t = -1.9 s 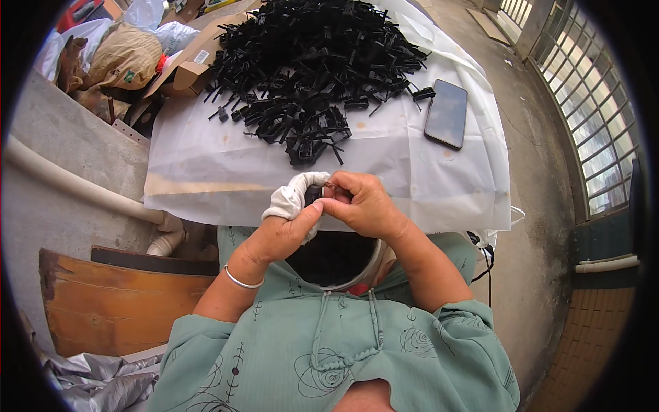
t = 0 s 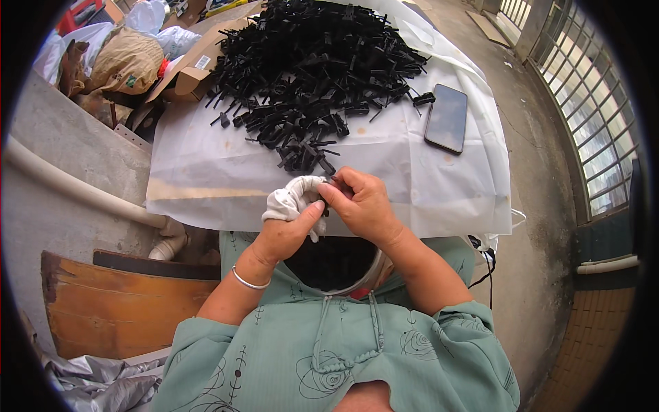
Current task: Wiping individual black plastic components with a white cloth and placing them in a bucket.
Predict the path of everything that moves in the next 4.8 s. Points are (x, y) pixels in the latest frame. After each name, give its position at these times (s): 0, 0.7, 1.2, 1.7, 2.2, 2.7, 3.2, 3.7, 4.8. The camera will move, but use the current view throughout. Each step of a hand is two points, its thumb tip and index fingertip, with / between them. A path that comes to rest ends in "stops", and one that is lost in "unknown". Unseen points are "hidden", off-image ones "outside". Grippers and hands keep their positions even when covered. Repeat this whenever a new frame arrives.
black plastic component: (322, 200) (313, 190) (308, 194) (310, 199) (310, 200) hidden hidden hidden hidden
black plastic component: (326, 165) (326, 165) (326, 165) (326, 165) (326, 165) (350, 155) (324, 242) (317, 188) (300, 188)
left hand: (322, 201)/(325, 188) (318, 200)/(313, 179) (309, 203)/(318, 181) (314, 212)/(322, 193) (311, 209)/(318, 192) (307, 201)/(309, 178) (320, 251)/(326, 232) (319, 189)/(316, 177) (305, 197)/(301, 177)
right hand: (318, 192)/(333, 191) (317, 194)/(317, 204) (321, 203)/(328, 199) (317, 205)/(327, 207) (314, 201)/(321, 211) (370, 159)/(378, 158) (338, 224)/(345, 225) (308, 226)/(307, 215) (325, 200)/(328, 204)

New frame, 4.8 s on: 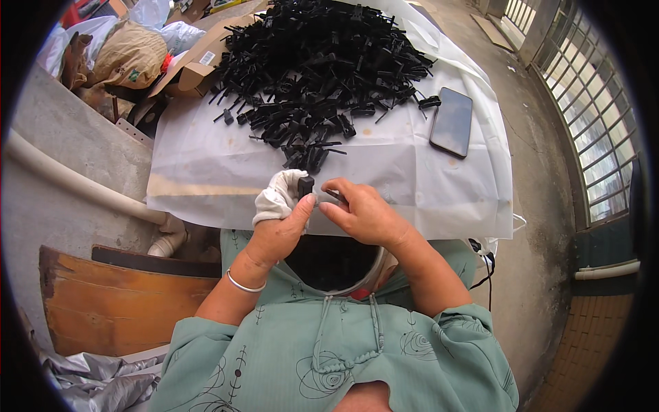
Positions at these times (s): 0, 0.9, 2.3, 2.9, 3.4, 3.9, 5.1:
black plastic component: (306, 187) (307, 207) hidden hidden hidden hidden hidden
black plastic component: hidden hidden (308, 179) (316, 181) (320, 189) (314, 186) (313, 200)
left hand: (310, 196)/(306, 176) (309, 215)/(316, 199) (308, 183)/(312, 165) (313, 189)/(310, 171) (322, 202)/(324, 181) (320, 194)/(317, 171) (312, 203)/(320, 183)
right hand: (329, 200)/(332, 204) (314, 210)/(319, 219) (326, 191)/(334, 185) (316, 210)/(338, 209) (332, 191)/(341, 198) (324, 192)/(328, 201) (324, 189)/(328, 200)

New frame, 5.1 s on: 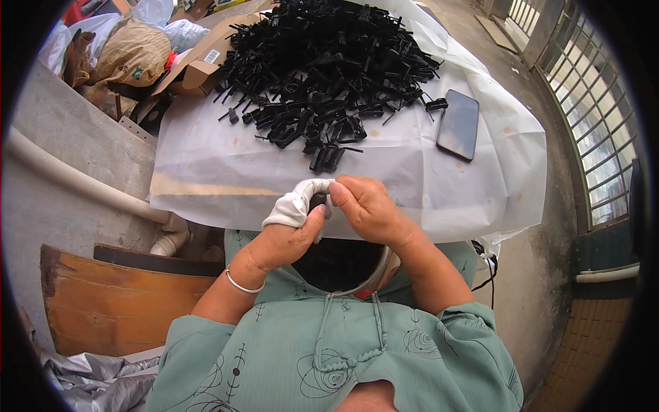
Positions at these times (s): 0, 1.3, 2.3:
black plastic component: hidden (323, 156) (314, 207)
left hand: (318, 205)/(326, 185) (314, 167)/(319, 155) (298, 184)/(306, 175)
right hand: (330, 191)/(334, 202) (353, 164)/(358, 160) (343, 211)/(340, 202)

